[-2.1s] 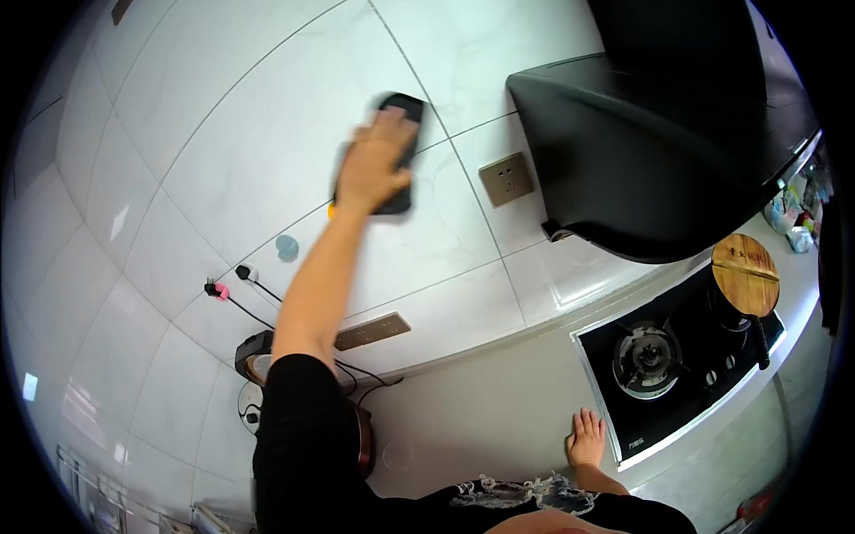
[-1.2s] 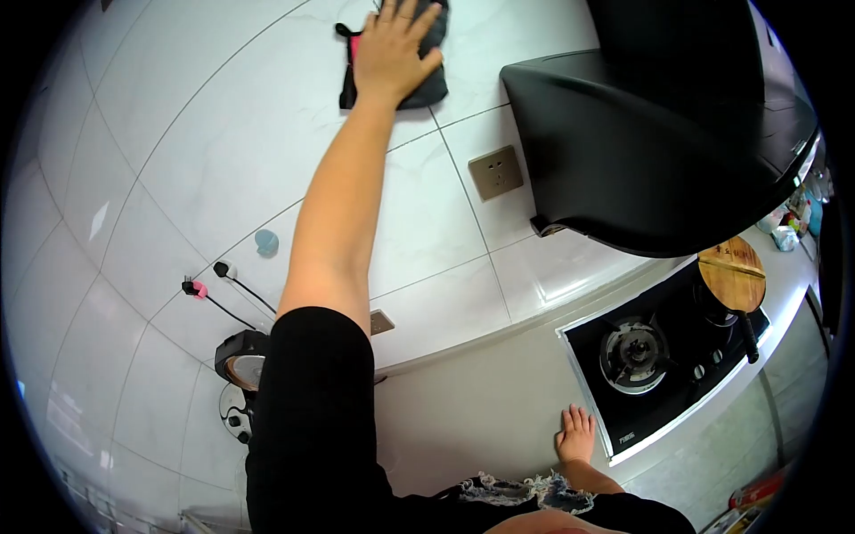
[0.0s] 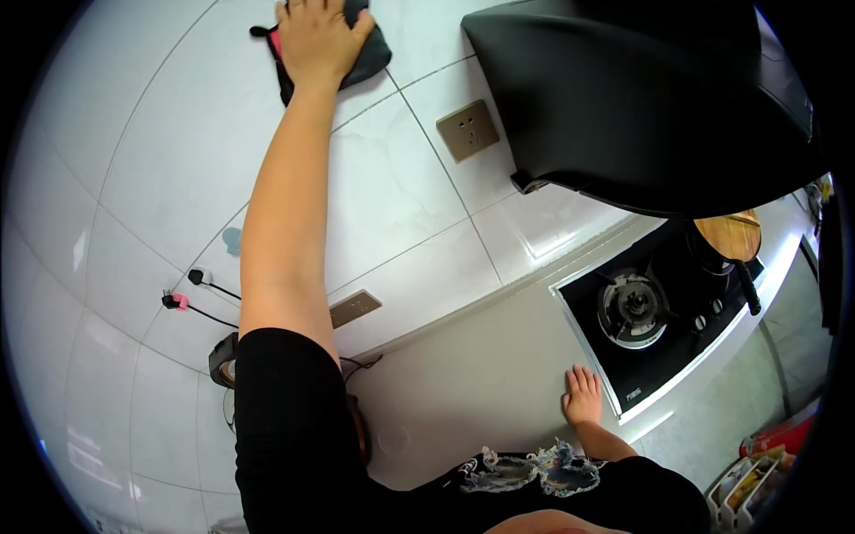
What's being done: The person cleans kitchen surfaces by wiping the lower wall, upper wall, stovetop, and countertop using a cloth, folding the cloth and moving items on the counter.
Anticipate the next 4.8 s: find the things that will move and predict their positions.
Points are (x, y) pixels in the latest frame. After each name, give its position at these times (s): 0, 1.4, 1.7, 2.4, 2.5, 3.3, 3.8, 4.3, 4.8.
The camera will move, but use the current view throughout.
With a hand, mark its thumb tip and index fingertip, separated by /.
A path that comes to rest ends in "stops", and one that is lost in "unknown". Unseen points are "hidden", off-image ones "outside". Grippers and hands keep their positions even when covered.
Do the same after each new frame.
pink and dark gray cleaning cloth: (326, 43) (422, 202) (450, 215) (494, 249) (498, 254) (405, 274) (453, 303) (444, 278) (461, 353)
left hand: (368, 12)/outside (448, 217)/(462, 183) (473, 228)/(486, 197) (500, 258)/(521, 238) (503, 263)/(522, 244) (419, 278)/(419, 250) (460, 302)/(476, 288) (453, 289)/(463, 266) (453, 349)/(448, 334)

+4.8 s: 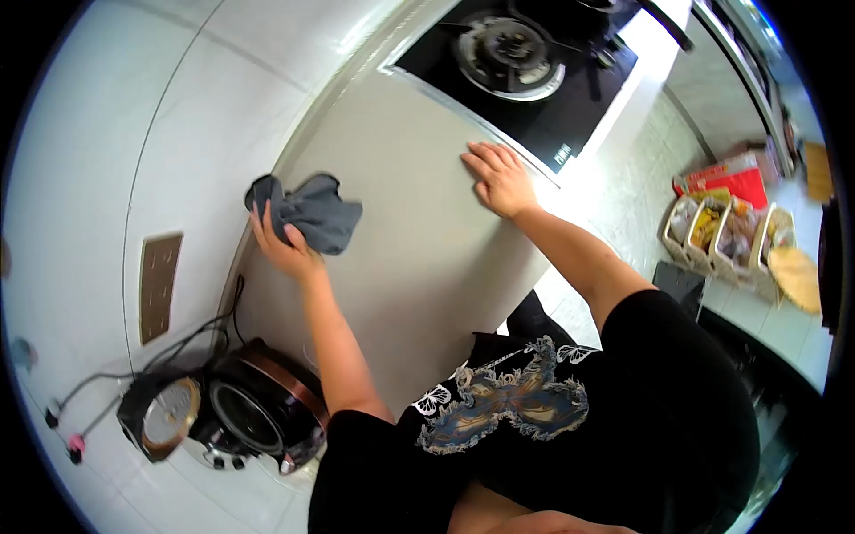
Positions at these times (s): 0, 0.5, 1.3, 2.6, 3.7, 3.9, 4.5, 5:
pink and dark gray cleaning cloth: (307, 214) (405, 214) (362, 266) (161, 133) outside outside outside outside
left hand: (293, 219)/(275, 202) (416, 206)/(399, 182) (371, 262)/(349, 246) (143, 135)/(126, 153) outside outside outside outside
right hand: (481, 182)/(467, 155) (454, 182)/(445, 157) (562, 103)/(583, 107) (591, 103)/(608, 127) (589, 128)/(608, 141) (588, 131)/(606, 144) (597, 114)/(612, 128) (600, 118)/(616, 130)

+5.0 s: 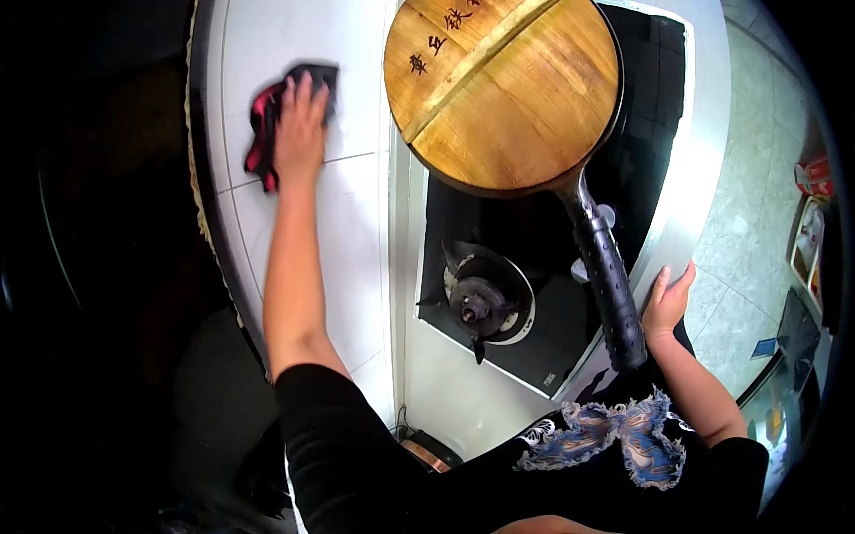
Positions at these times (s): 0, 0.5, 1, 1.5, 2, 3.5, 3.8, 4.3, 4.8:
pink and dark gray cleaning cloth: (289, 123) (328, 23) (351, 132) (361, 277) (356, 373) (300, 35) (367, 161) (366, 312) (362, 316)
left hand: (317, 127)/(322, 91) (360, 22)/(367, 9) (379, 138)/(387, 124) (376, 286)/(385, 266) (365, 377)/(373, 362) (342, 32)/outside (392, 167)/(395, 136) (382, 311)/(384, 288) (359, 322)/(347, 306)
right hand: (668, 266)/(689, 255) (668, 274)/(690, 263) (668, 266)/(691, 258) (670, 267)/(691, 252) (669, 262)/(682, 259) (672, 276)/(692, 262) (666, 277)/(685, 268) (666, 272)/(681, 264) (669, 274)/(673, 276)

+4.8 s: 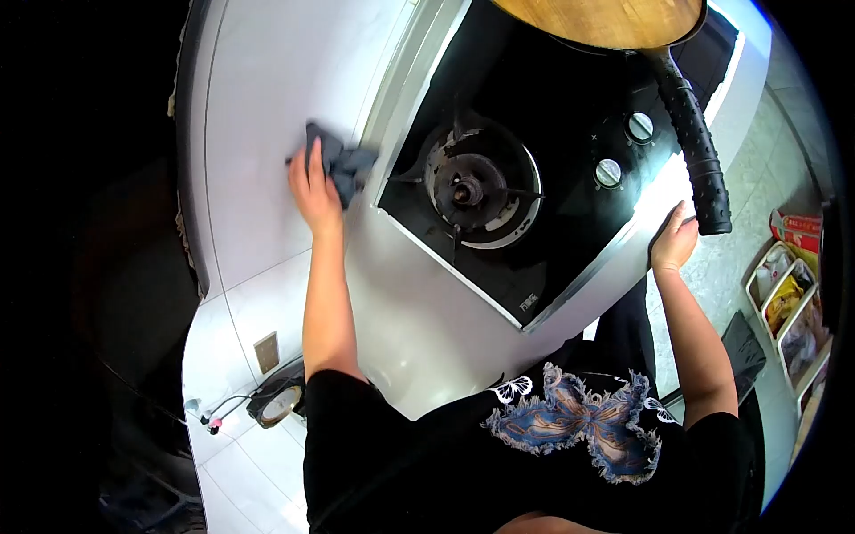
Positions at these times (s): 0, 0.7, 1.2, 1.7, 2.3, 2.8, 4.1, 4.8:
pink and dark gray cleaning cloth: (331, 164) (441, 20) (389, 140) (378, 213) (467, 285) (510, 310) (529, 301) (652, 223)
left hand: (323, 176)/(320, 142) (486, 8)/outside (405, 138)/(405, 119) (395, 207)/(389, 185) (496, 285)/(491, 264) (530, 307)/(532, 290) (454, 293)/(462, 264) (547, 250)/(572, 220)
right hand: (681, 201)/(678, 218) (666, 217)/(666, 213) (669, 206)/(683, 211) (658, 211)/(673, 199) (659, 201)/(667, 191) (649, 186)/(653, 176) (608, 296)/(601, 273) (745, 230)/(690, 163)

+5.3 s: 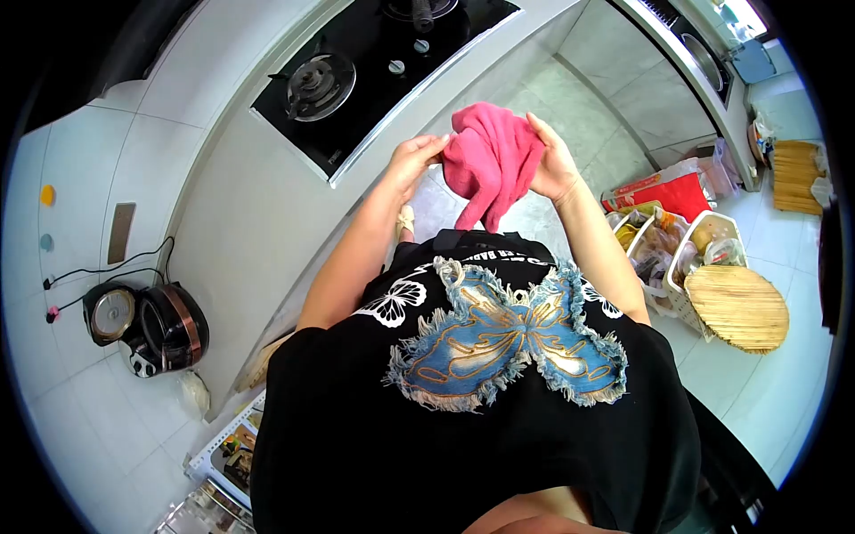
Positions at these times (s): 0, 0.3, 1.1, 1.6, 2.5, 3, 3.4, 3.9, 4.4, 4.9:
pink and dark gray cleaning cloth: (490, 160) (463, 155) (333, 164) (367, 187) (392, 168) (399, 173) (389, 166) (407, 157) (459, 81) (441, 79)
left hand: (443, 135)/(452, 143) (377, 142)/(387, 143) (247, 211)/(249, 204) (331, 249)/(328, 244) (404, 222)/(402, 195) (398, 206)/(398, 195) (368, 177)/(351, 178) (399, 159)/(400, 163) (436, 115)/(405, 97) (457, 110)/(445, 70)
right hand: (531, 115)/(496, 117) (520, 137)/(508, 142) (414, 121)/(403, 109) (443, 165)/(433, 162) (451, 183)/(449, 167) (446, 169)/(448, 169) (431, 150)/(427, 138) (426, 152)/(421, 174) (478, 113)/(482, 102) (554, 172)/(549, 167)

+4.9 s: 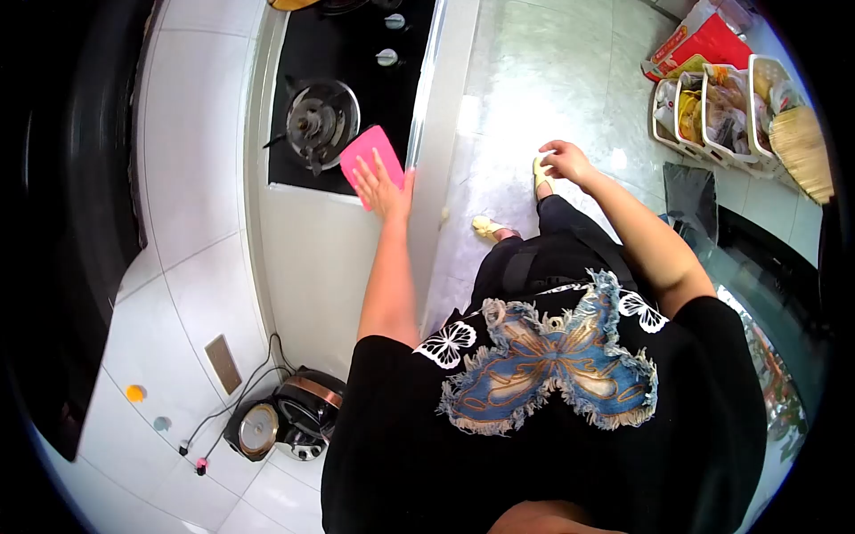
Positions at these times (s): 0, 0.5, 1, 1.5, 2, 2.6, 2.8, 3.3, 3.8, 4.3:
pink and dark gray cleaning cloth: (373, 164) (401, 124) (292, 51) (294, 92) (327, 130) (376, 215) (407, 189) (395, 192) (419, 169) (428, 129)
left hand: (409, 177)/(369, 155) (408, 147)/(395, 119) (319, 50)/(287, 49) (313, 73)/(297, 65) (345, 136)/(327, 111) (395, 228)/(373, 199) (410, 220)/(391, 186) (418, 217)/(413, 188) (429, 199)/(413, 162) (455, 153)/(433, 110)
right hand: (539, 166)/(534, 157) (537, 79)/(540, 76) outside/(524, 5) (464, 18)/(501, 28) (455, 35)/(495, 45) (450, 47)/(492, 56) (453, 50)/(492, 58) (457, 57)/(496, 56) (458, 61)/(491, 71) (482, 72)/(511, 80)

